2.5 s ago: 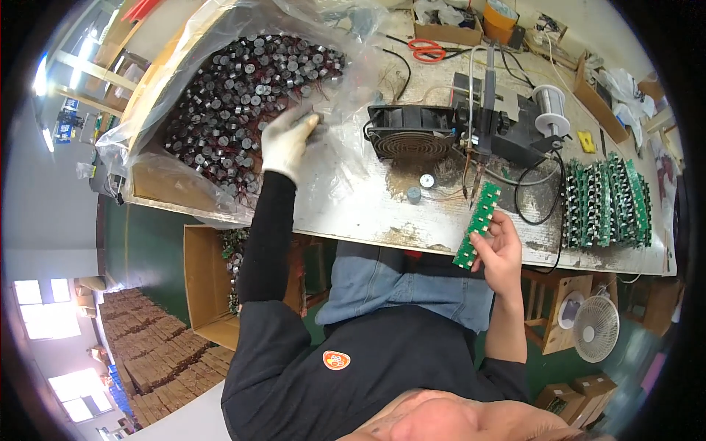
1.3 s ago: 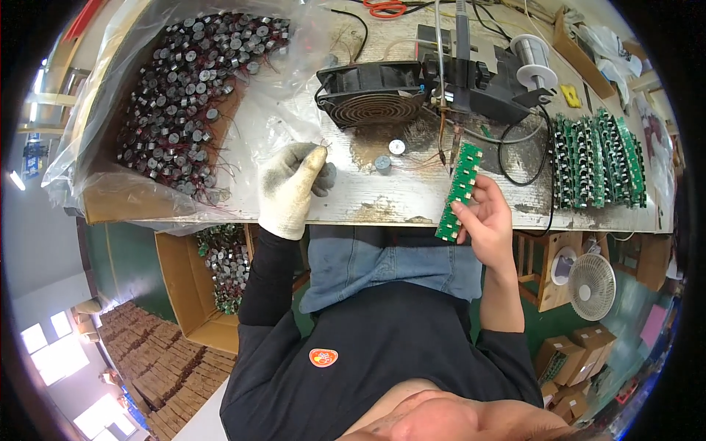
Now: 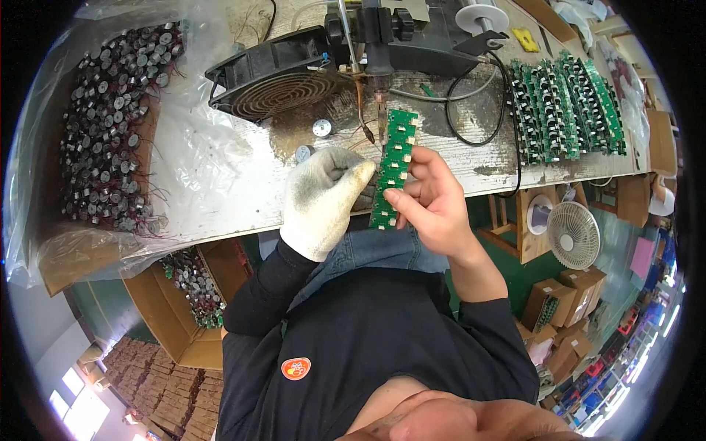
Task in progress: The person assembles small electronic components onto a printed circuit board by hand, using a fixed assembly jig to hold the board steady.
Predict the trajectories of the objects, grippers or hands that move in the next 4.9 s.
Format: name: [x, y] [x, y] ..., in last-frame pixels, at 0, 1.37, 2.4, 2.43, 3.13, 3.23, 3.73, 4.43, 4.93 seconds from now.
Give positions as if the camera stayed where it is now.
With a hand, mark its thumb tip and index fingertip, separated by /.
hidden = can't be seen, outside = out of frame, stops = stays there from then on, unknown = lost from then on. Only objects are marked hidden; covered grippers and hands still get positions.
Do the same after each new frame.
green circuit board strip: [395, 168] [395, 165] [394, 166] [394, 166] [394, 170] [393, 171] [394, 169] [396, 171] [406, 155]
left hand: [365, 167]/[363, 165] [365, 163]/[366, 163] [365, 163]/[365, 162] [365, 164]/[364, 162] [363, 163]/[359, 166] [362, 161]/[360, 165] [364, 159]/[357, 164] [366, 162]/[360, 165] [213, 136]/[202, 126]
right hand: [392, 195]/[398, 154] [391, 192]/[399, 152] [391, 192]/[398, 153] [391, 192]/[398, 154] [390, 198]/[398, 158] [390, 198]/[398, 159] [390, 197]/[398, 157] [392, 196]/[401, 159] [400, 174]/[407, 139]

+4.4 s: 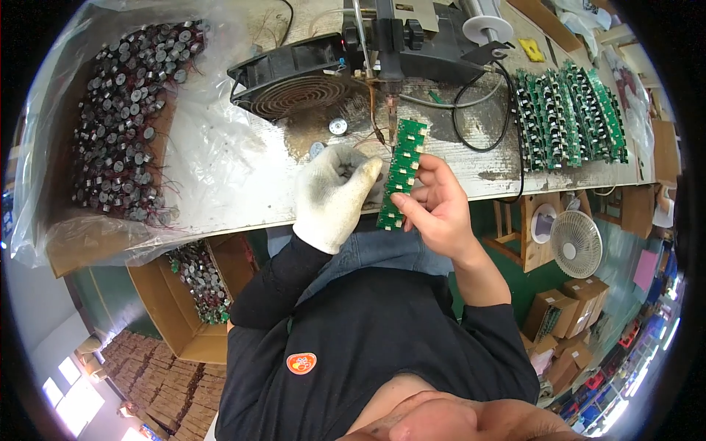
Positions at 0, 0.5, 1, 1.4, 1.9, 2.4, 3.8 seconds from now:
green circuit board strip: [404, 174] [413, 160] [410, 157] [410, 155] [408, 157] [410, 158] [402, 160]
left hand: [375, 165]/[369, 168] [229, 135]/[218, 125] [197, 74]/[199, 72] [187, 94]/[191, 84] [190, 72]/[189, 74] [205, 135]/[206, 125] [372, 169]/[371, 171]
right hand: [399, 199]/[408, 163] [408, 178]/[415, 145] [407, 175]/[413, 143] [409, 174]/[414, 140] [405, 175]/[411, 141] [407, 176]/[413, 143] [398, 201]/[409, 145]

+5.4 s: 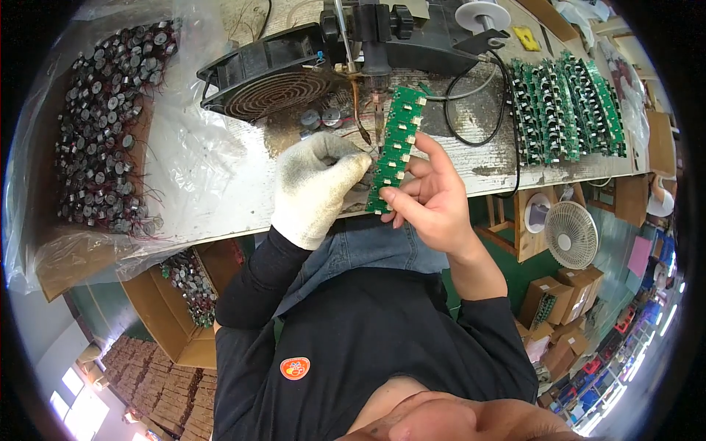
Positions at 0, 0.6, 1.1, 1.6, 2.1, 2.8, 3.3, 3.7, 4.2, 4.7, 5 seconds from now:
green circuit board strip: [396, 150] [395, 152] [394, 155] [395, 154] [393, 155] [410, 139] [408, 135] [408, 140] [404, 141] stops
round metal buzzer with wires: hidden hidden hidden hidden hidden hidden hidden [151, 131] [204, 148] [264, 169] hidden
left hand: [361, 158]/[362, 159] [360, 162]/[360, 164] [362, 166]/[359, 164] [363, 166]/[359, 166] [360, 166]/[357, 169] [137, 159]/[131, 146] [153, 124]/[141, 134] [167, 139]/[165, 153] [188, 144]/[205, 138] [256, 167]/[254, 152] [330, 178]/[326, 170]
right hand: [389, 196]/[407, 132] [388, 197]/[405, 136] [388, 199]/[405, 137] [388, 199]/[406, 137] [385, 198]/[402, 139] [406, 174]/[417, 125] [406, 171]/[418, 122] [406, 175]/[416, 125] [403, 178]/[412, 127] [402, 181]/[412, 129] [399, 185]/[411, 126]

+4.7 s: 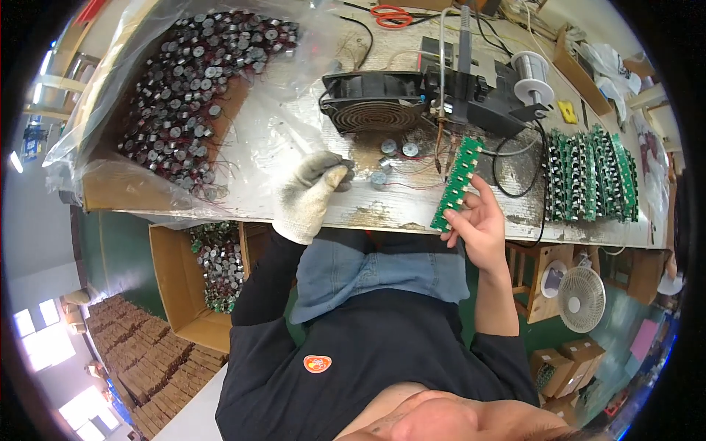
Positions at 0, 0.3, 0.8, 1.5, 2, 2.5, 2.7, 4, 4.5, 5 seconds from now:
green circuit board strip: [458, 183] [456, 181] [454, 181] [455, 177] [457, 174] [458, 174] [457, 175] [457, 178] [456, 178] [471, 172]
left hand: [340, 169]/[340, 158] [398, 195]/[395, 189] [424, 198]/[420, 198] [426, 195]/[421, 195] [426, 194]/[422, 194] [426, 196]/[423, 194] [425, 195]/[421, 195] [427, 190]/[421, 192] [423, 193]/[415, 193] [252, 157]/[242, 147]
right hand: [450, 214]/[466, 174] [448, 216]/[465, 172] [445, 217]/[465, 171] [444, 214]/[465, 168] [445, 211]/[465, 165] [446, 211]/[468, 165] [444, 213]/[468, 167] [444, 217]/[468, 169] [440, 215]/[463, 169] [460, 200]/[479, 165]

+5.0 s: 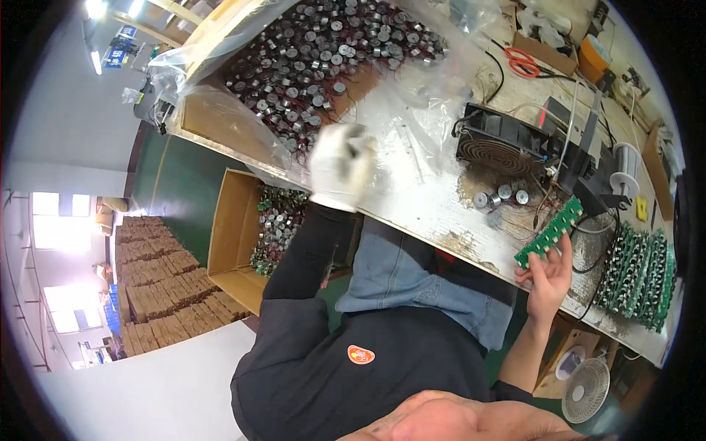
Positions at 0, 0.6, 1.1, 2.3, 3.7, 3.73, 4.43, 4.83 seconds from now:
round metal buzzer with wires: hidden [327, 133] [426, 205] hidden hidden hidden hidden hidden
left hand: [369, 143]/[362, 131] [332, 127]/[326, 125] [433, 187]/[434, 181] [511, 239]/[505, 237] [513, 233]/[511, 234] [513, 233]/[511, 234] [462, 210]/[462, 185] [324, 135]/[313, 127]

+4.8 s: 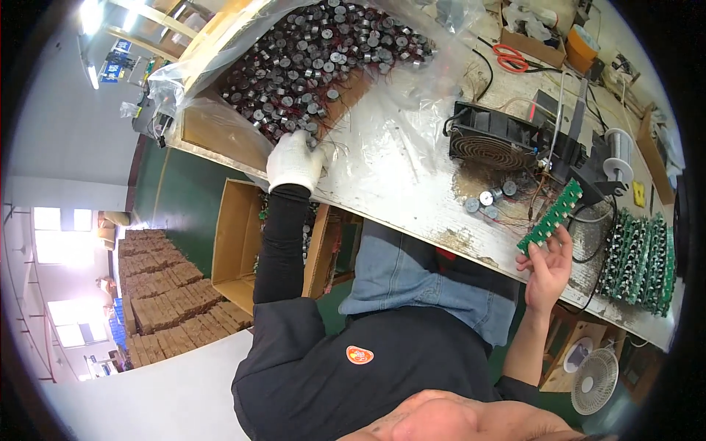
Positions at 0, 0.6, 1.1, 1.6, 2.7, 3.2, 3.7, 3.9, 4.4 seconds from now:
round metal buzzer with wires: hidden hidden hidden [372, 173] [507, 252] stops
left hand: [320, 144]/[309, 137] [334, 151]/[332, 146] [287, 134]/[280, 128] [348, 144]/[346, 136] [506, 238]/[504, 239] [509, 233]/[506, 235] stops

